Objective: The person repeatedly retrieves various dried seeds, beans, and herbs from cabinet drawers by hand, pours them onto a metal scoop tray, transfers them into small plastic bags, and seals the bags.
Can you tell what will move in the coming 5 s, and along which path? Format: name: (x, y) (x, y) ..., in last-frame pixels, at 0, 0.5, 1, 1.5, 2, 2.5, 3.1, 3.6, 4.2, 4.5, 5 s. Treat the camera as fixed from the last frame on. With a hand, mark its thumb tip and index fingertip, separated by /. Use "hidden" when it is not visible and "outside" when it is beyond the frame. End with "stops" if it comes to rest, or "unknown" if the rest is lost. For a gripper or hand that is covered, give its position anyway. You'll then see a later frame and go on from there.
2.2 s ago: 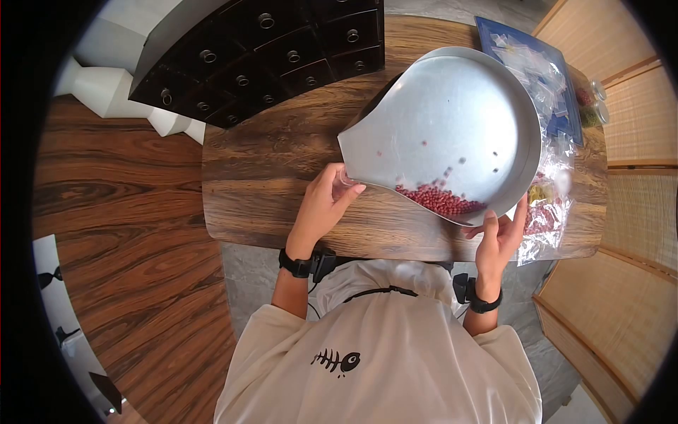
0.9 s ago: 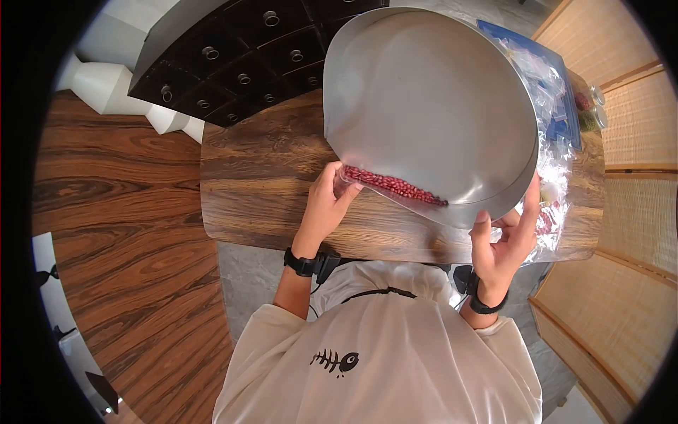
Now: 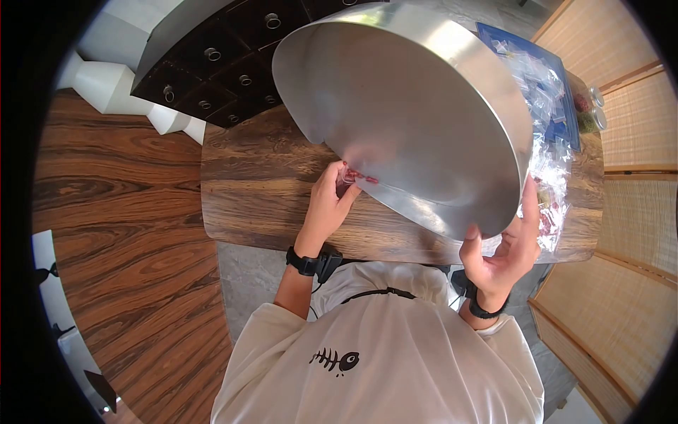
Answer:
metal scoop tray: (413, 125) (429, 117) (467, 113) (469, 111) (483, 111) (494, 130) (477, 146) (422, 151) stops
red beans: (350, 177) (338, 184) (332, 179) (331, 171) (328, 170) (330, 171) (331, 172) (342, 189) (389, 217) (394, 225) (400, 227)
small clear zip bag for red beans: (344, 180) (340, 183) (332, 182) (331, 175) (330, 166) (332, 160) (328, 166) (345, 187) (392, 216) (397, 221) (402, 223)
left hand: (353, 183)/(346, 166) (356, 179)/(344, 159) (346, 176)/(333, 159) (344, 168)/(331, 148) (341, 165)/(330, 143) (340, 162)/(335, 141) (337, 161)/(327, 138) (362, 186)/(355, 167) (390, 216)/(409, 197) (402, 219)/(416, 201) (404, 219)/(413, 202)
right hand: (471, 224)/(510, 179) (481, 226)/(508, 194) (513, 222)/(517, 219) (511, 220)/(516, 210) (520, 215)/(520, 202) (529, 213)/(527, 205) (507, 212)/(503, 210) (459, 202)/(453, 206) (422, 236)/(432, 221) (417, 234)/(428, 225) (433, 228)/(439, 222)

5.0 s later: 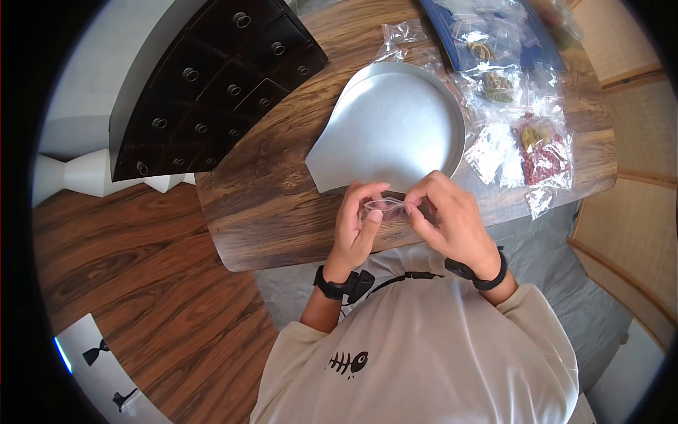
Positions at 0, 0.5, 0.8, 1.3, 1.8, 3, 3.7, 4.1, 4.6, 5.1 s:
red beans: (388, 213) (393, 214) hidden hidden hidden (487, 135) stops
small clear zip bag for red beans: (388, 208) (394, 209) (398, 204) (396, 208) (413, 211) (488, 138) stops
wooden drawer of tan seeds: (200, 128) (200, 128) (200, 128) (200, 128) (200, 128) (197, 129) (205, 145) stops
left hand: (377, 208)/(385, 186) (380, 208)/(376, 203) (382, 205)/(377, 202) (390, 209)/(386, 205) (393, 215)/(390, 211) (211, 139)/(206, 139) (177, 154)/(170, 146) (207, 135)/(199, 134) (198, 132)/(201, 140) (189, 115)/(197, 132)
right hand: (411, 208)/(415, 200) (408, 207)/(413, 199) (408, 204)/(417, 195) (406, 211)/(409, 203) (416, 219)/(429, 214) (485, 162)/(483, 159) (464, 177)/(463, 176) stops

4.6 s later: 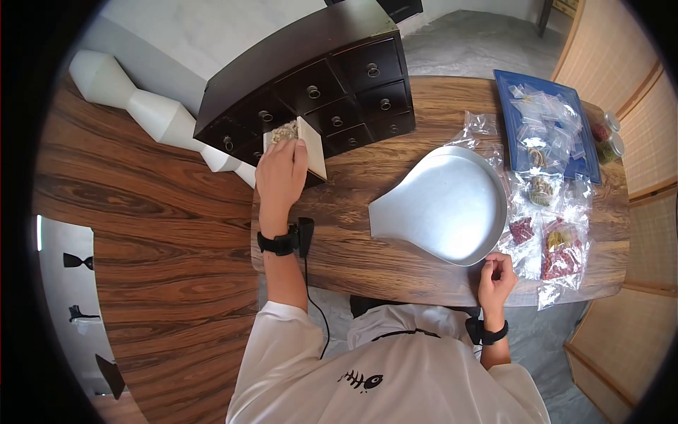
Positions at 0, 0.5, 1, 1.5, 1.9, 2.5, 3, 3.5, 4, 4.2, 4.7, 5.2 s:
wooden drawer of tan seeds: (296, 152) (296, 152) (296, 152) (296, 152) (296, 152) (296, 152) (296, 152) (296, 152) (296, 152) (296, 152) (303, 148) (311, 143)
handful of tan seeds: hidden (283, 134) (281, 137) (254, 144) (400, 201) (432, 205) (444, 210) stops
left hand: (302, 143)/(298, 150) (298, 124)/(295, 141) (292, 120)/(289, 134) (262, 115)/(268, 149) (408, 181)/(395, 202) (418, 171)/(448, 186) (398, 171)/(418, 176) (352, 168)/(351, 156) (385, 192)/(388, 183) (355, 191)/(356, 185) (325, 176)/(319, 159) (352, 199)/(353, 186)
right hand: (491, 260)/(490, 258) (490, 259)/(489, 258) (490, 260)/(488, 258) (495, 259)/(492, 258) (494, 259)/(491, 261) (493, 261)/(491, 260) (493, 262)/(492, 262) (492, 261)/(491, 262) (491, 261)/(489, 260) (492, 261)/(490, 260) (523, 272)/(530, 265) (532, 265)/(535, 267)

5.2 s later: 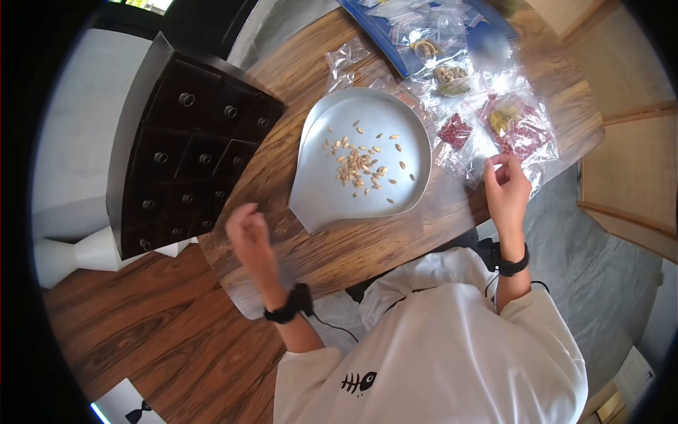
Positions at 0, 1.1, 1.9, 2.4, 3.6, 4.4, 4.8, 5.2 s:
small clear zip bag for tan seeds: (487, 164) (381, 229) (381, 228) (383, 229) (416, 233) (384, 256) (352, 252) (319, 257)
left hand: (259, 218)/(252, 205) (381, 248)/(376, 247) (391, 250)/(388, 248) (391, 250)/(387, 254) (411, 264)/(389, 216) (401, 273)/(383, 243) (378, 262)/(348, 232) (333, 257)/(320, 241)
right hand: (489, 163)/(494, 162) (402, 233)/(401, 218) (398, 244)/(397, 237) (400, 238)/(411, 232) (405, 226)/(419, 211) (401, 235)/(411, 215) (412, 199)/(432, 168) (420, 192)/(435, 159)

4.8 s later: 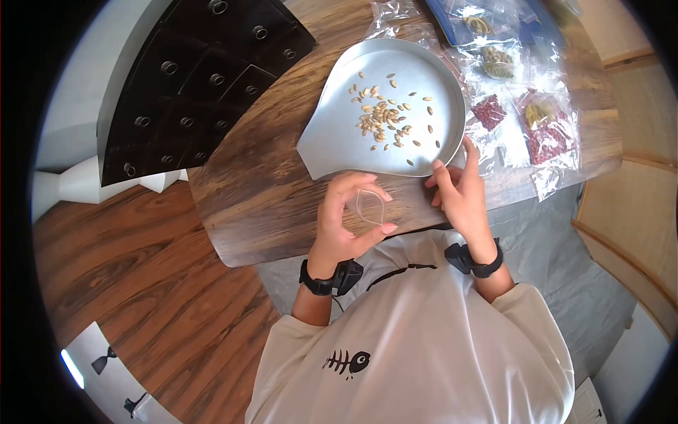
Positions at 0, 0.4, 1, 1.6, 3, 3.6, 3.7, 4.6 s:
metal scoop tray: (386, 109) (389, 107) (416, 93) (421, 83) (338, 68) (342, 33) (379, 40) (364, 92)
handful of tan seeds: (381, 118) (381, 118) (407, 100) (394, 148) (303, 167) (311, 175) (306, 185) (308, 179)
small clear zip bag for tan seeds: (368, 207) (325, 207) (326, 184) (326, 178) (319, 170) (313, 176) (309, 183) (310, 176)
left hand: (393, 223)/(369, 182) (340, 210)/(330, 189) (342, 181)/(328, 168) (348, 176)/(330, 163) (335, 168)/(314, 149) (323, 177)/(298, 162) (319, 183)/(295, 173) (318, 187)/(294, 168)
right hand: (437, 165)/(461, 140) (446, 160)/(466, 132) (485, 162)/(507, 128) (493, 163)/(526, 124) (448, 169)/(483, 104) (490, 146)/(503, 107) (502, 135)/(498, 111) (428, 129)/(422, 140)

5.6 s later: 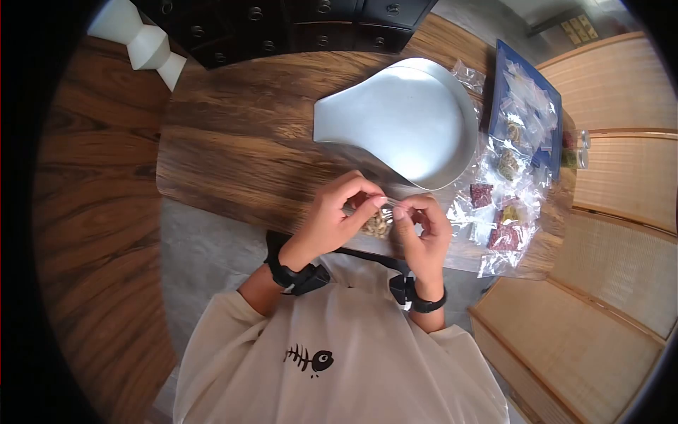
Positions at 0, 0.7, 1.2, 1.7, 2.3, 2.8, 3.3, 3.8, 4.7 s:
handful of tan seeds: (376, 223) (397, 233) (412, 242) (493, 174) (485, 171) stops
small clear zip bag for tan seeds: (379, 217) (399, 221) (413, 239) (497, 173) (485, 171) stops
wooden drawer of green beans: (219, 57) (219, 57) (219, 57) (219, 57) (219, 57) (220, 58) (216, 70) (220, 79) (220, 79)
left hand: (382, 200)/(378, 198) (399, 222)/(398, 214) (398, 236)/(401, 232) (311, 216)/(308, 217) (278, 186)/(279, 184) (232, 83)/(218, 61) (218, 102)/(205, 108) (251, 49)/(228, 57) (251, 45)/(231, 70)
right hand: (394, 210)/(400, 204) (406, 222)/(412, 219) (436, 245)/(442, 245) (509, 194)/(505, 188) (423, 218)/(421, 214) (417, 215)/(414, 213) (415, 219)/(413, 215) stops

